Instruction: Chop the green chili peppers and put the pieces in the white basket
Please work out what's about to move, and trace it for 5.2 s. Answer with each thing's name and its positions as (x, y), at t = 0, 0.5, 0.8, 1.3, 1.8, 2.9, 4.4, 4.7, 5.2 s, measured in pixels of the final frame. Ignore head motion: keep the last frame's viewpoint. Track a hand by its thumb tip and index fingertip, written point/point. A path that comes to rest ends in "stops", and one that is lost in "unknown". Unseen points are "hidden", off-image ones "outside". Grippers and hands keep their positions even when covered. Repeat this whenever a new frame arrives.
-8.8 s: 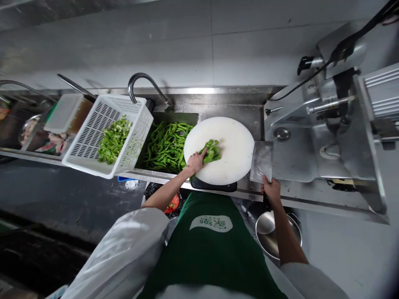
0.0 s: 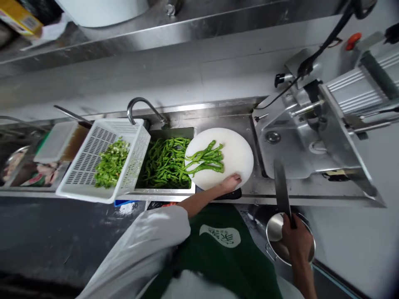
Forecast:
steel cleaver with black handle: (282, 191) (243, 163) (242, 163) (242, 163) (243, 162) (223, 155) (238, 161) (238, 164) (236, 153)
bunch of green chili peppers: (207, 159) (207, 159) (208, 159) (208, 159) (210, 157) (208, 161) (218, 153) stops
right hand: (285, 215)/(288, 213) (253, 183)/(255, 182) (251, 183)/(251, 183) (249, 184)/(248, 183) (249, 183)/(248, 182) (230, 175)/(230, 171) (241, 182)/(241, 178) (240, 182)/(240, 178) (237, 174)/(238, 170)

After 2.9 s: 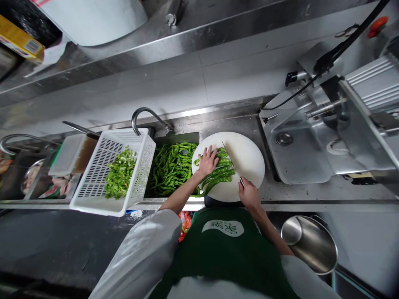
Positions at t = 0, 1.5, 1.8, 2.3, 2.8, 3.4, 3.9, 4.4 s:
steel cleaver with black handle: (232, 162) (248, 168) (249, 171) (246, 158) (252, 168) (257, 176) (254, 173) (251, 170)
bunch of green chili peppers: (216, 169) (227, 162) (227, 162) (227, 158) (226, 168) stops
left hand: (219, 159)/(218, 150) (237, 184)/(240, 179) (223, 145)/(225, 136) (235, 154)/(230, 142) (236, 165)/(233, 153) (242, 166)/(236, 154) stops
right hand: (241, 183)/(240, 179) (254, 190)/(253, 185) (253, 191)/(252, 186) (249, 182)/(249, 177) (257, 191)/(256, 189) (258, 193)/(259, 199) (256, 188)/(257, 194) (254, 184)/(255, 190)

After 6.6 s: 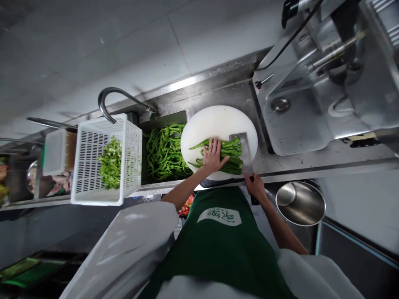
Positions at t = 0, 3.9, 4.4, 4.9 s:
steel cleaver with black handle: (241, 154) (219, 154) (214, 155) (210, 153)
left hand: (227, 153)/(219, 139) (205, 154)/(202, 142) stops
right hand: (243, 173)/(246, 179) (222, 180)/(225, 189) (217, 181)/(218, 188) (210, 179)/(211, 186)

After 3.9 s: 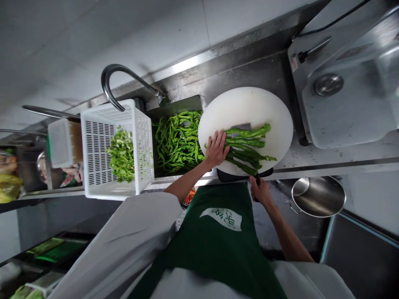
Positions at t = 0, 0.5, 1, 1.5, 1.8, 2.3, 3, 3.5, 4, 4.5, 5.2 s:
steel cleaver with black handle: (243, 148) (238, 148) (233, 146) (231, 143) (239, 147) (299, 151) (287, 139) (293, 139) (281, 120) (276, 124) (274, 125)
bunch of green chili peppers: (243, 147) (242, 147) (241, 143) (243, 142) (241, 135) (242, 144) (246, 128) (246, 135) (241, 134) stops
left hand: (229, 147)/(225, 133) (228, 149)/(225, 133) (227, 148)/(223, 132) (225, 146)/(223, 131) (223, 144)/(221, 131) (233, 162)/(231, 138) (257, 135)/(245, 117) (277, 101)/(275, 100) (230, 124)/(232, 120) (255, 147)/(247, 123) (252, 142)/(241, 123)
right hand: (248, 177)/(251, 186) (242, 177)/(242, 184) (234, 175)/(234, 182) (229, 170)/(230, 175) (249, 168)/(252, 175) (323, 181)/(337, 187) (299, 172)/(304, 177) (299, 172)/(303, 177) (294, 150)/(299, 153) (294, 154)/(300, 153) (288, 151)/(289, 152)

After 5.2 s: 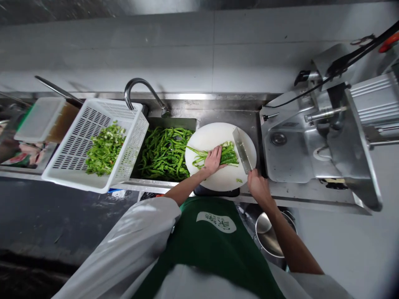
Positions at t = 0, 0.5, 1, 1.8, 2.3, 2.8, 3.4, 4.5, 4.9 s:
steel cleaver with black handle: (243, 153) (230, 147) (230, 143) (225, 144) (224, 151) (220, 151) (217, 150) (208, 153) (202, 156)
left hand: (227, 163)/(221, 147) (226, 163)/(222, 147) (223, 163)/(218, 148) (224, 163)/(215, 146) (219, 165)/(213, 150) (216, 170)/(206, 152) (213, 170)/(203, 152) (207, 171)/(195, 154) (205, 169)/(196, 155)
right hand: (248, 174)/(250, 175) (241, 166)/(241, 167) (238, 161)/(240, 162) (234, 160)/(235, 161) (231, 166)/(234, 167) (231, 168)/(235, 169) (228, 167)/(231, 168) (218, 170)/(221, 171) (212, 171)/(215, 173)

